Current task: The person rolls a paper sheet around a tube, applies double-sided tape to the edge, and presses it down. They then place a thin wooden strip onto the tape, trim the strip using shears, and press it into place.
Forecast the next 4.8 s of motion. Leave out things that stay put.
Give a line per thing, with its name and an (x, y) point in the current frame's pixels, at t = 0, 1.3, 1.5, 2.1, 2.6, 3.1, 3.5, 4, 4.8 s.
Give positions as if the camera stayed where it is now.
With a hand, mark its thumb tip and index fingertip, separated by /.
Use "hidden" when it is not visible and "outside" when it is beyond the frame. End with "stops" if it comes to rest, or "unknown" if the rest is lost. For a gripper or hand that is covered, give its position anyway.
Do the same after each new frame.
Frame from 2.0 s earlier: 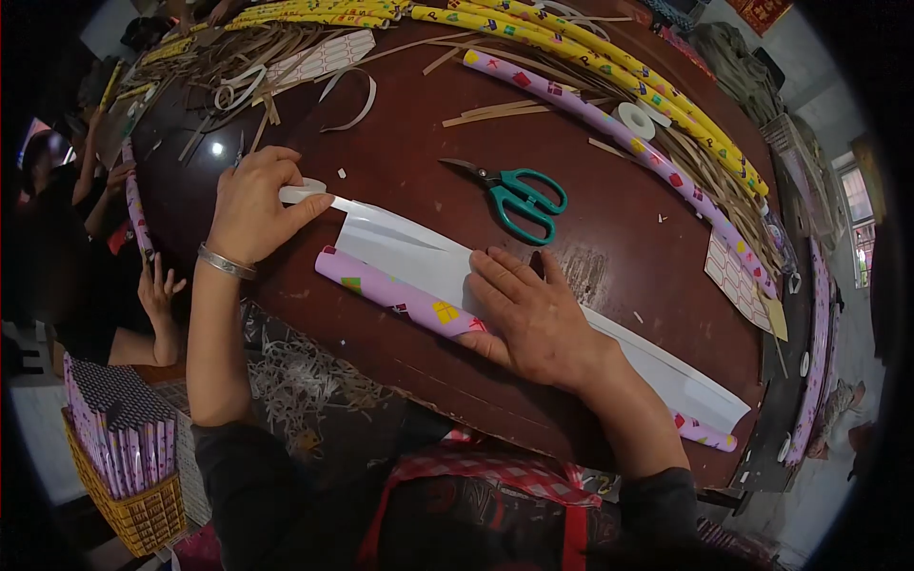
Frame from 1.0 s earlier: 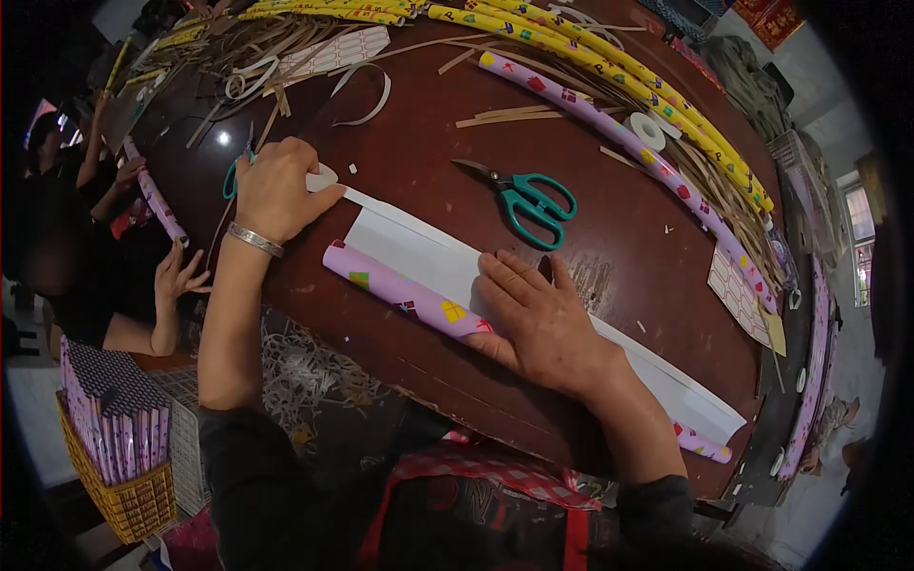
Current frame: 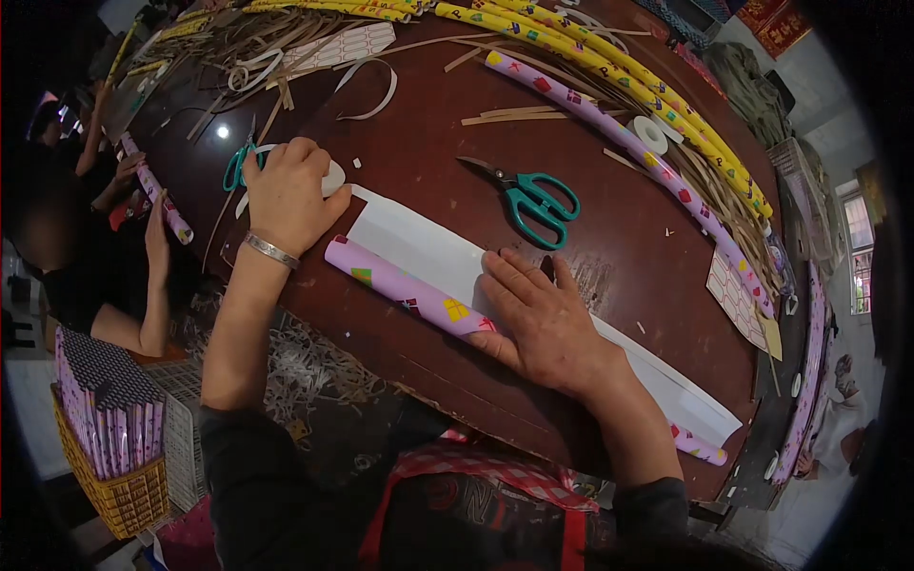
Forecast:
purple patterned wrapping paper roll: (498, 315) (485, 310) (483, 304) (499, 317) (470, 296) stops
white double-sided tape roll: (328, 177) (312, 188) (312, 188) (312, 188) (305, 180) hidden hidden hidden hidden
teal-handled shears: (526, 198) (526, 198) (526, 198) (528, 190) (526, 171) (478, 145) (461, 163) (454, 173) (452, 171)
left hand: (337, 189)/(320, 172) (408, 317)/(386, 220) (411, 311)/(390, 228) (440, 322)/(425, 273) (371, 236)/(359, 200) (347, 196)/(344, 167) (354, 194)/(350, 183) (345, 194)/(347, 188) (343, 194)/(338, 191)
right hand: (476, 338)/(493, 279) (477, 336)/(492, 284) (478, 336)/(492, 285) (565, 222)/(548, 182) (566, 188)/(526, 147) (498, 162)/(459, 117) (481, 169)/(452, 132) (471, 180)/(445, 145) (471, 179)/(437, 145)

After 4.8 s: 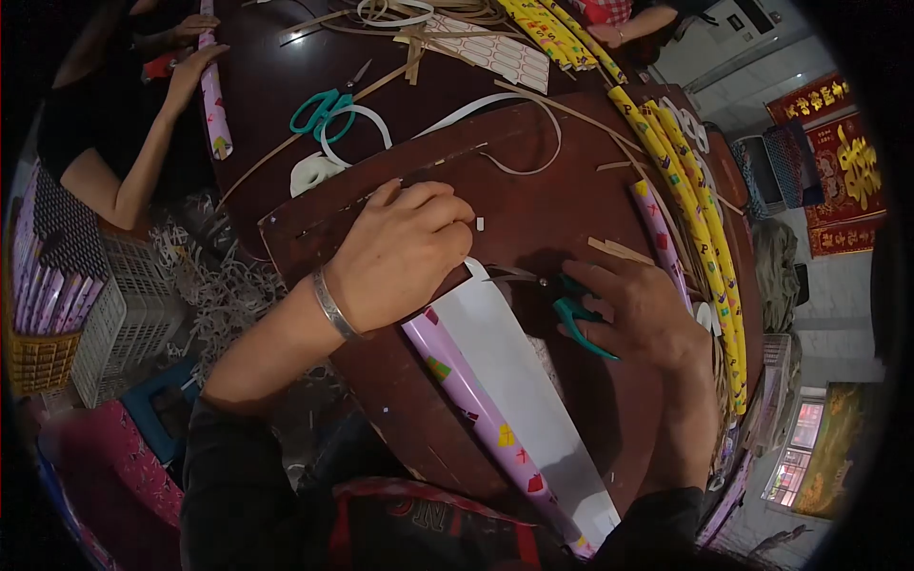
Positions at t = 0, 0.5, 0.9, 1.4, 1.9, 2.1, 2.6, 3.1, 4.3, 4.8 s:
teal-handled shears: (566, 297) (554, 288) (554, 287) (552, 280) (554, 280) (555, 280) (558, 282) (571, 277) (555, 285) (552, 280)
right hand: (581, 321)/(572, 267) (580, 315)/(558, 263) (581, 312)/(558, 266) (569, 313)/(551, 268) (572, 309)/(558, 271) (570, 309)/(557, 269) (572, 308)/(561, 269) (583, 307)/(574, 265) (576, 310)/(557, 267) (574, 307)/(558, 262)

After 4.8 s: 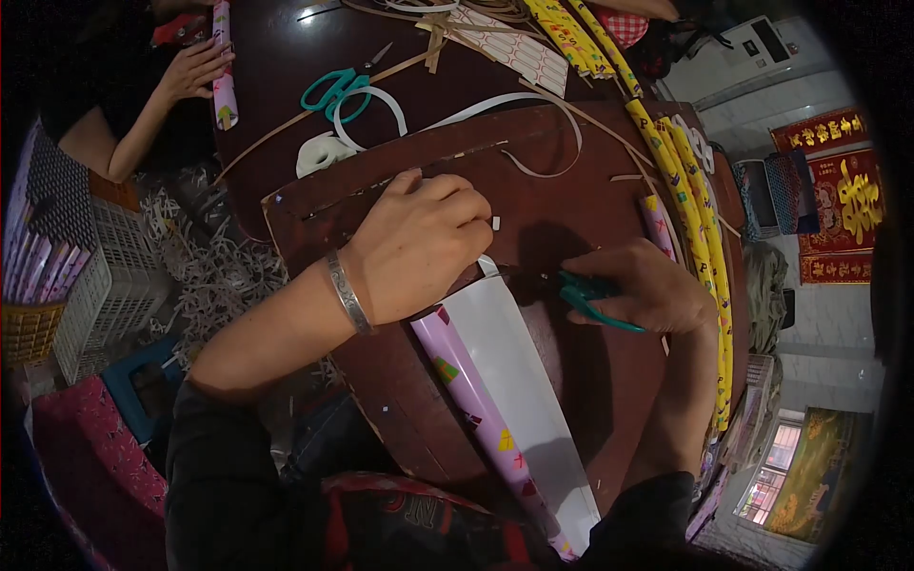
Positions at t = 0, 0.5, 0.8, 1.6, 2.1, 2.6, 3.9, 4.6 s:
purple patterned wrapping paper roll: (508, 414) (508, 414) (508, 414) (508, 414) (508, 414) (508, 414) (552, 490) (564, 529)
teal-handled shears: (568, 288) (568, 286) (569, 286) (569, 284) (580, 280) (596, 274) (589, 267) (589, 267)
right hand: (583, 316)/(570, 269) (581, 316)/(570, 274) (580, 319)/(571, 268) (584, 316)/(573, 267) (590, 307)/(576, 258) (607, 308)/(616, 281) (591, 559)/(612, 556) outside/(586, 570)

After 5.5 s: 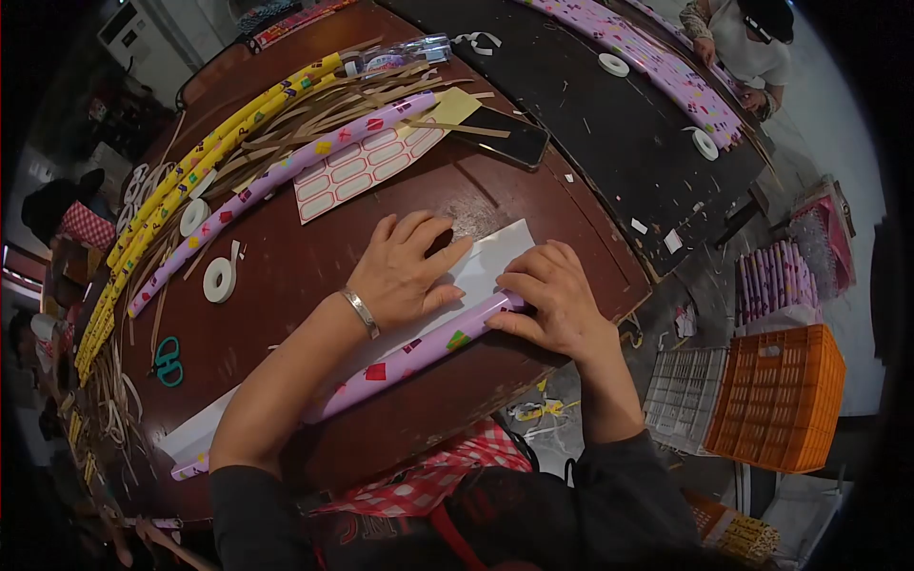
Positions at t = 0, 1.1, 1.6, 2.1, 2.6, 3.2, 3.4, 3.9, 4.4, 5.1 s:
left hand: (455, 297)/(463, 245) (462, 302)/(469, 256) (417, 323)/(421, 281) (360, 348)/(363, 313) (378, 343)/(385, 306) (361, 354)/(362, 309) (366, 352)/(369, 311) (488, 260)/(488, 251) (518, 226)/(509, 219) (514, 222)/(510, 219)

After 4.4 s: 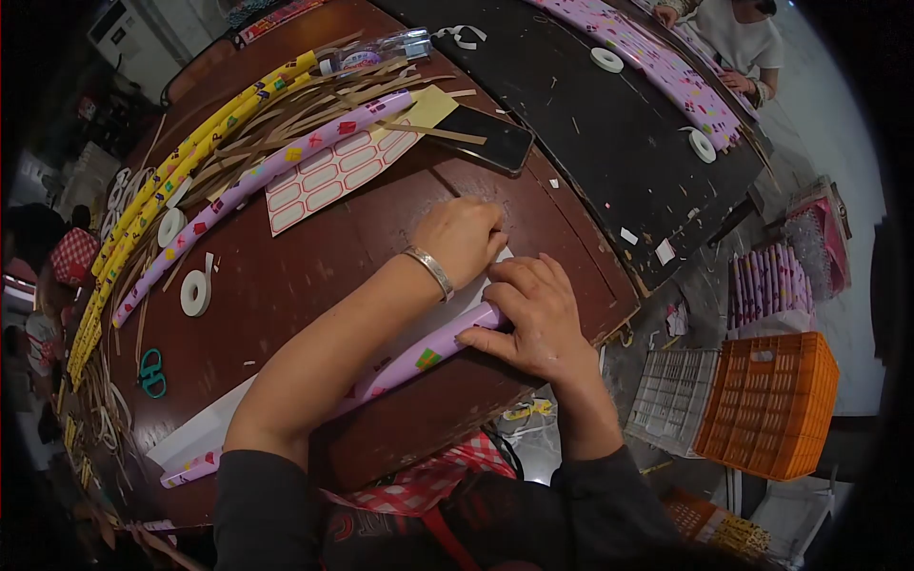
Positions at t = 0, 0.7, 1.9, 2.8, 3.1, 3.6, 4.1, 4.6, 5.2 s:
purple patterned wrapping paper roll: (374, 377) (373, 379) (374, 374) (366, 370) (357, 363) (347, 366) (321, 396) (314, 398) (324, 389)
white tape backing strip: hidden hidden hidden (469, 237) (435, 252) (244, 372) (203, 421) (174, 423) (156, 424)
left hand: (497, 236)/(488, 230) (493, 233)/(488, 230) (495, 230)/(484, 223) (448, 229)/(437, 232) (393, 252)/(384, 256) (166, 407)/(164, 413) (139, 456)/(140, 462) (101, 431)/(95, 423) (281, 342)/(274, 340)
right hand: (463, 340)/(494, 299) (464, 338)/(496, 299) (466, 338)/(494, 297) (463, 335)/(491, 296) (463, 334)/(491, 296) (464, 332)/(488, 296) (440, 358)/(463, 322) (434, 360)/(458, 322) (436, 357)/(463, 327)

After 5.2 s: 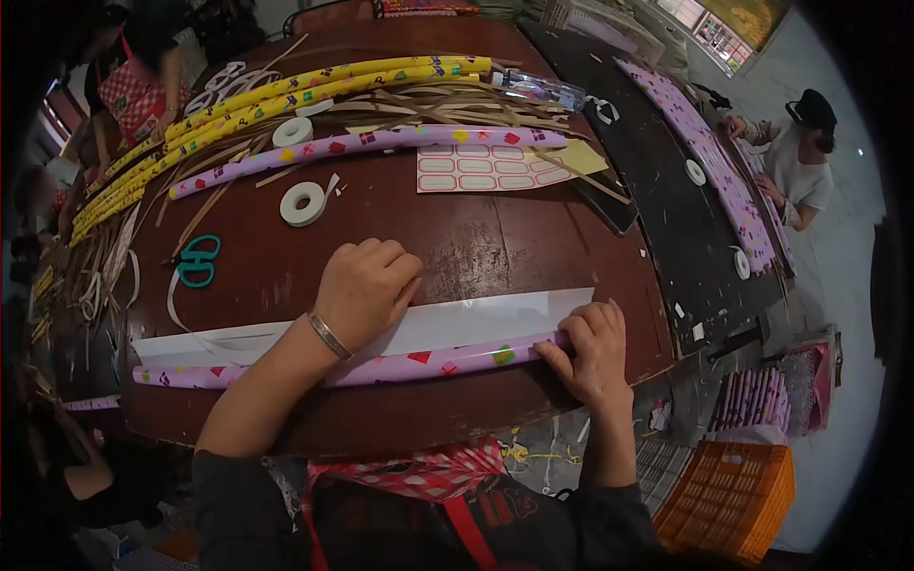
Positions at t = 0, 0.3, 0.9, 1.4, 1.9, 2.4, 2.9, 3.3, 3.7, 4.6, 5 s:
purple patterned wrapping paper roll: (393, 350) (426, 363) stops
thin brown wooden strip: hidden (586, 176) (642, 150) (558, 233) (421, 192) (458, 292) (388, 251) (401, 262) stops
left hand: (411, 283)/(410, 278) (410, 275)/(407, 272) (416, 278)/(409, 273) (434, 280)/(402, 214) (395, 237)/(389, 202) (430, 279)/(432, 274) (431, 303)/(444, 290) (429, 316)/(446, 304) (432, 318)/(443, 309) (430, 317)/(436, 311) (429, 317)/(433, 312)
right hand: (539, 347)/(568, 330) (611, 201)/(632, 187) (747, 174)/(755, 180) (674, 131)/(674, 114) (483, 224)/(467, 206) (499, 288)/(490, 274) (571, 320)/(580, 321) (599, 310)/(604, 312) (605, 302)/(608, 305) (595, 295)/(600, 300) (594, 294)/(598, 299)

